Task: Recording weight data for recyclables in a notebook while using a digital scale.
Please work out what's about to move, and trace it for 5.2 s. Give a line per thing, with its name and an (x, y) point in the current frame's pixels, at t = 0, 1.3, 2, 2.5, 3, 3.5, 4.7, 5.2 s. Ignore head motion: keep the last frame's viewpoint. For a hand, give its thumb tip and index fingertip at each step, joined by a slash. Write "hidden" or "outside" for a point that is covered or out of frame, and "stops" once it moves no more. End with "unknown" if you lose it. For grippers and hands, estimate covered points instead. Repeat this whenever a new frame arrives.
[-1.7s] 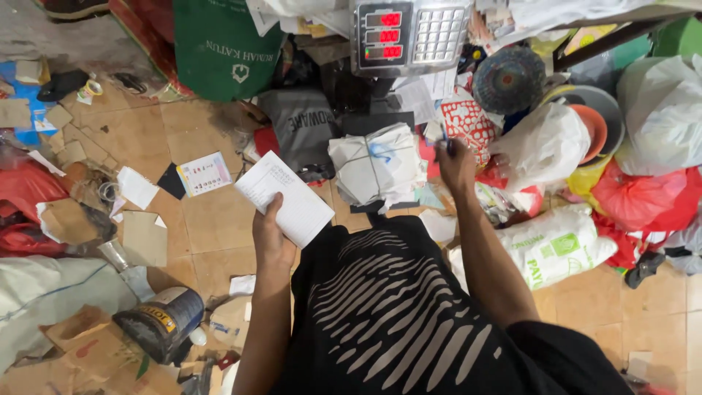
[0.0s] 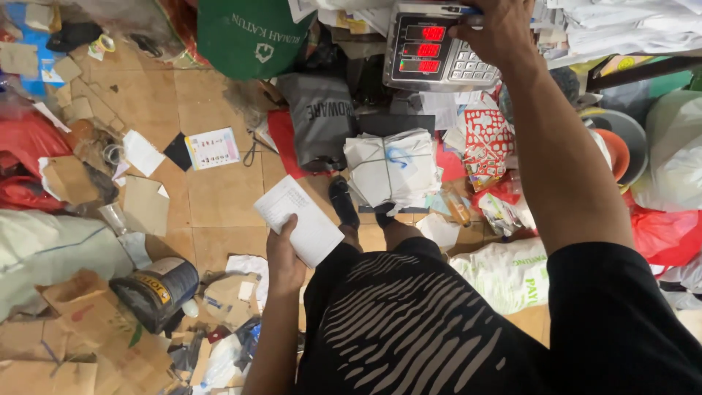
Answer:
white notebook: (298, 221) (315, 209) (294, 211) (351, 256) (322, 264) (278, 247) (321, 228) (310, 234)
dark blue pen: (457, 10) (480, 41) (488, 62) (443, 190) (445, 172) (466, 124) (484, 88) (487, 96)
left hand: (291, 217)/(290, 205) (310, 208)/(306, 195) (289, 215)/(286, 200) (347, 258)/(342, 242) (317, 265)/(313, 245) (271, 249)/(268, 229) (317, 233)/(310, 210) (304, 235)/(300, 214)
right hand: (452, 32)/(460, 4) (460, 63)/(476, 28) (479, 73)/(501, 41) (449, 205)/(450, 194) (445, 187)/(450, 166) (467, 143)/(472, 128) (485, 118)/(487, 102) (488, 119)/(491, 100)

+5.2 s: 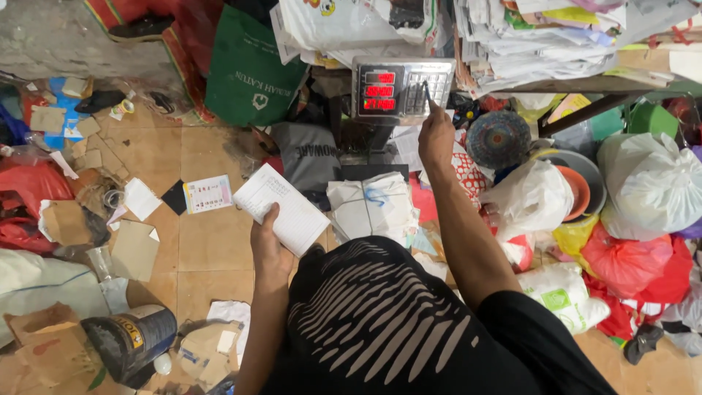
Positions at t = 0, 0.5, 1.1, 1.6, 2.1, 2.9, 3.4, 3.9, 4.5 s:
white notebook: (281, 210) (281, 213) (283, 212) (331, 208) (330, 208) (298, 175) (299, 186) (301, 187) (306, 181)
dark blue pen: (428, 94) (420, 108) (420, 121) (363, 207) hidden hidden hidden hidden hidden
left hand: (275, 206)/(273, 193) (273, 212)/(272, 198) (279, 209)/(277, 197) (321, 205)/(328, 196) (325, 203)/(326, 198) (292, 168)/(296, 164) (292, 178)/(296, 173) (295, 181)/(299, 176) (301, 172)/(305, 169)
right hand: (432, 113)/(431, 98) (427, 124)/(425, 117) (423, 137)/(422, 123) (366, 213)/(352, 208) (417, 107)/(423, 69) (409, 124)/(423, 89) (402, 120)/(408, 85) (408, 109)/(422, 73) (405, 121)/(412, 87)

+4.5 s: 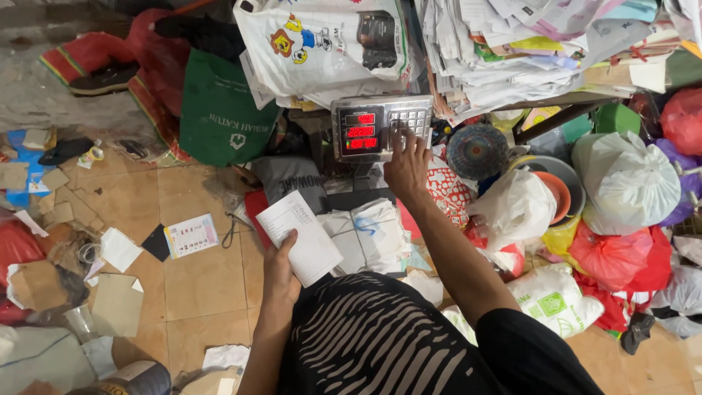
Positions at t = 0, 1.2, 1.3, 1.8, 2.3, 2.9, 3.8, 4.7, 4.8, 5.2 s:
right hand: (392, 162)/(396, 130) (394, 150)/(398, 116) (392, 148)/(395, 118) (394, 155)/(401, 128) (395, 165)/(395, 135) (395, 167)/(398, 138) (392, 158)/(402, 125) (392, 158)/(402, 126) (390, 161)/(398, 133) (395, 153)/(410, 120)

